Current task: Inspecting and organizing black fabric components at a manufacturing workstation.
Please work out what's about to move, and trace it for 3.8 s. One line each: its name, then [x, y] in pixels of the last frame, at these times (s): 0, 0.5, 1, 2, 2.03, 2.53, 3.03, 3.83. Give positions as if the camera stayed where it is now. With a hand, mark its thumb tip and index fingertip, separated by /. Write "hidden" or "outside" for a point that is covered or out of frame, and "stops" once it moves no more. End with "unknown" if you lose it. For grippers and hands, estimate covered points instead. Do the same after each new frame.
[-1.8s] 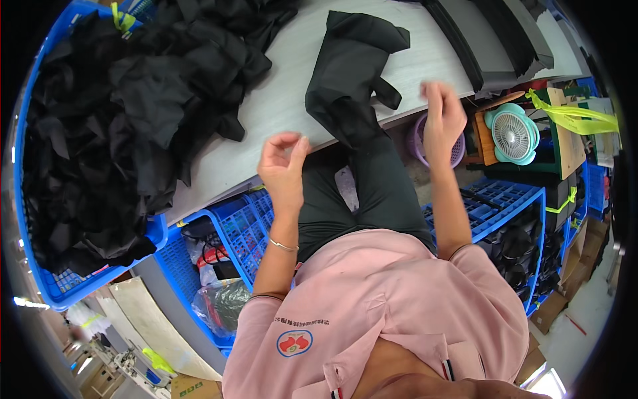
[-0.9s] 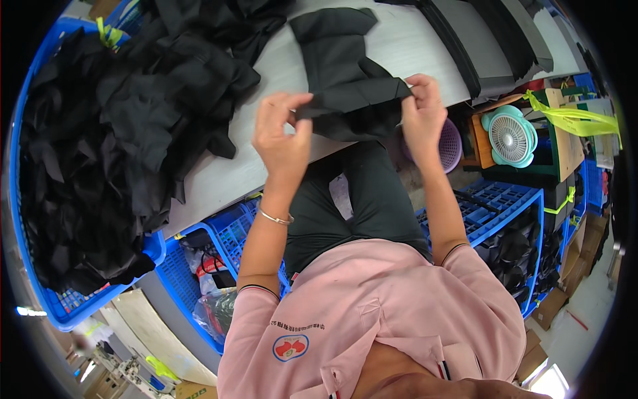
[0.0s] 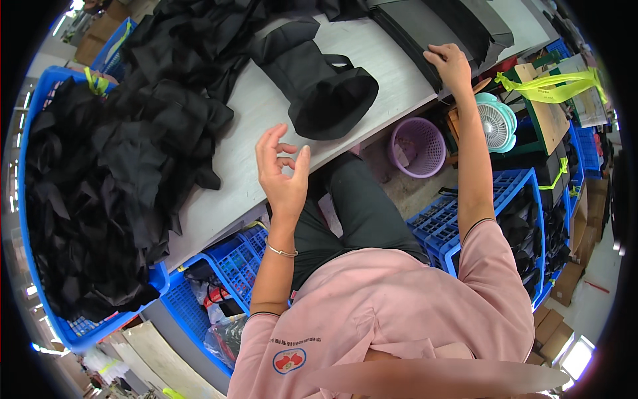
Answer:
black fabric bag with strap: [314, 80] [314, 80] [314, 80] [333, 84] [338, 86] [371, 125] [375, 138] [366, 141]
dark gray stiffener panel: [427, 30] [406, 146] [404, 224] [363, 157] [367, 159] [379, 214] [385, 226] hidden
left hand: [305, 149]/[286, 125] [366, 173]/[385, 167] [391, 210]/[413, 192] [338, 146]/[349, 130] [349, 155]/[361, 139] [369, 206]/[339, 168] [356, 198]/[367, 175] [349, 204]/[348, 181]
right hand: [425, 54]/[431, 45] [403, 172]/[407, 168] [417, 243]/[413, 242] [371, 160]/[368, 136] [369, 156]/[367, 134] [384, 146]/[375, 132] [395, 156]/[384, 142] [386, 153]/[370, 138]

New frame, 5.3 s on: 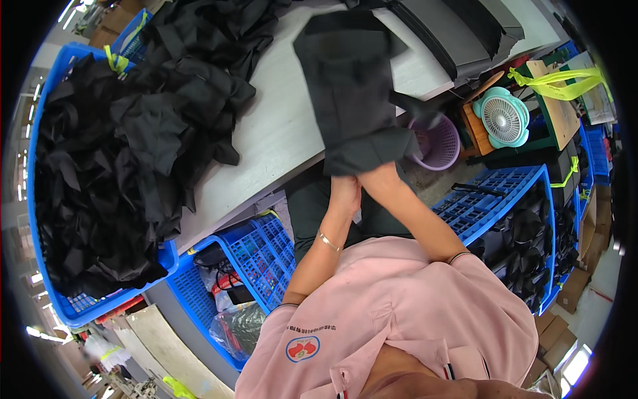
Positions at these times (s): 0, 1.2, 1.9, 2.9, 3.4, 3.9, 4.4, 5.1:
black fabric bag with strap: [354, 92] [313, 156] [335, 174] [352, 104] [355, 117] [347, 110] [375, 129] [502, 330]
left hand: [360, 161]/[361, 150] [294, 171]/[298, 155] [328, 188]/[317, 167] [348, 105]/[335, 95] [359, 121]/[370, 91] [348, 113]/[351, 82] [385, 144]/[374, 101] [329, 155]/[330, 146]
right hand: [348, 158]/[346, 136] [368, 174]/[366, 171] [354, 164]/[349, 153] [426, 85]/[412, 90] [396, 126]/[390, 128] [384, 136]/[384, 128] [394, 155]/[394, 136] [491, 331]/[498, 333]

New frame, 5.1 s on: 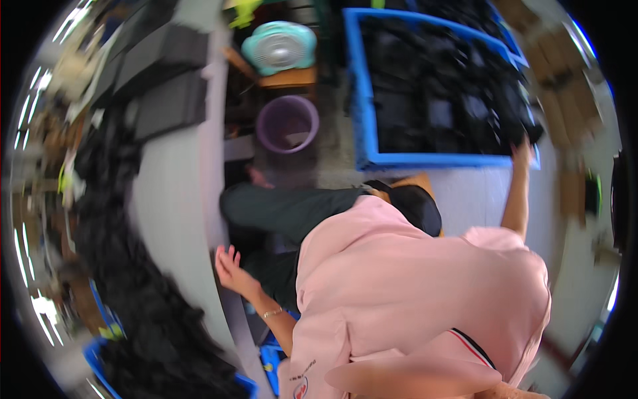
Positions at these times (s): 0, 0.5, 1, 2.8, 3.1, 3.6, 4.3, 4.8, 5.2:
black fabric bag with strap: hidden hidden hidden [205, 221] [237, 214] [225, 201] [201, 195] [205, 245] [200, 244]
left hand: [221, 255]/[220, 247] [211, 270]/[209, 264] [218, 262]/[213, 258] [241, 228]/[236, 221] [217, 235]/[204, 235] [178, 247]/[177, 236] [236, 218]/[212, 222] [163, 253]/[175, 247] [173, 245]/[183, 242]
right hand: [511, 136]/[518, 128] [273, 130]/[262, 123] [162, 228]/[156, 224] [188, 216]/[181, 217] [186, 204]/[187, 205] [178, 226]/[177, 215] [179, 203]/[179, 197] [233, 262]/[225, 259] [219, 225]/[201, 194]

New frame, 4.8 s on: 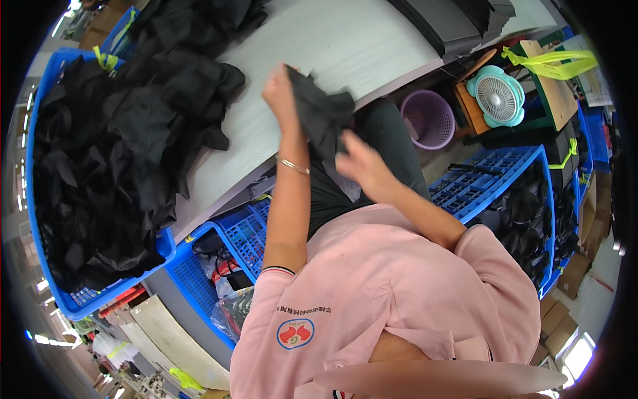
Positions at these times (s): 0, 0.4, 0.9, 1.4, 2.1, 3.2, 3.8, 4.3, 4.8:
black fabric bag with strap: [321, 112] [348, 117] [345, 155] [379, 174] [318, 159] [278, 159] [321, 169] [311, 171] [305, 162]
left hand: [277, 63]/[293, 74] [327, 81]/[332, 91] [291, 97]/[306, 111] [360, 135]/[386, 136] [302, 116]/[311, 100] [264, 154]/[271, 132] [329, 152]/[327, 128] [342, 155]/[335, 127] [290, 156]/[297, 138]
right hand: [340, 163]/[328, 148] [370, 126]/[391, 91] [365, 125]/[353, 112] [318, 187]/[315, 182] [355, 128]/[364, 107] [397, 126]/[412, 125] [347, 126]/[339, 115] [349, 139]/[348, 135] [351, 137]/[352, 132]

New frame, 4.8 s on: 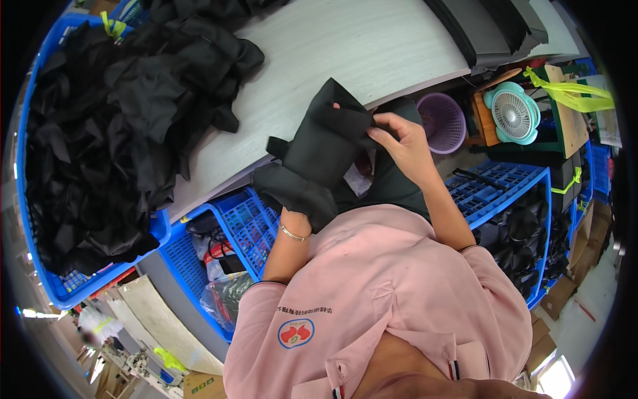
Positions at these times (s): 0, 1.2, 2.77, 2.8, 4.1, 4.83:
black fabric bag with strap: [319, 155] [373, 50] [345, 35] [344, 35] [341, 39] [348, 22]
dark gray stiffener panel: [476, 26] [476, 26] [476, 26] [476, 26] [420, 135] [382, 95]
left hand: [304, 147]/[313, 127] [350, 63]/[362, 55] [319, 78]/[298, 65] [320, 77]/[297, 63] [435, 146]/[447, 141] [344, 81]/[353, 47]
right hand: [372, 136]/[373, 130] [378, 77]/[376, 69] [393, 57]/[403, 45] [393, 57]/[402, 43] [439, 185]/[439, 185] [400, 132]/[401, 101]

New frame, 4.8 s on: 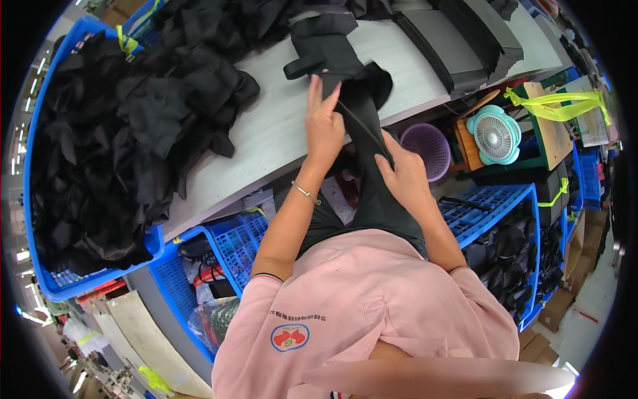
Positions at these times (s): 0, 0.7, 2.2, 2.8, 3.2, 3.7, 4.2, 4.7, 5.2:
black fabric bag with strap: [334, 58] [352, 91] [358, 108] [368, 81] [365, 95] [349, 94] [360, 114] [366, 162] [381, 182]
left hand: [330, 113]/[339, 81] [362, 149]/[383, 138] [360, 167]/[358, 124] [336, 146]/[326, 119] [332, 156]/[336, 144] [358, 163]/[361, 158] [333, 185]/[331, 188] [334, 160]/[340, 148] [353, 180]/[358, 165]
right hand: [380, 158]/[381, 129] [361, 135]/[360, 121] [380, 124]/[366, 118] [362, 112]/[361, 100] [349, 139]/[351, 125] [344, 155]/[344, 144] [350, 173]/[354, 166] [408, 168]/[407, 167] [392, 174]/[398, 167]

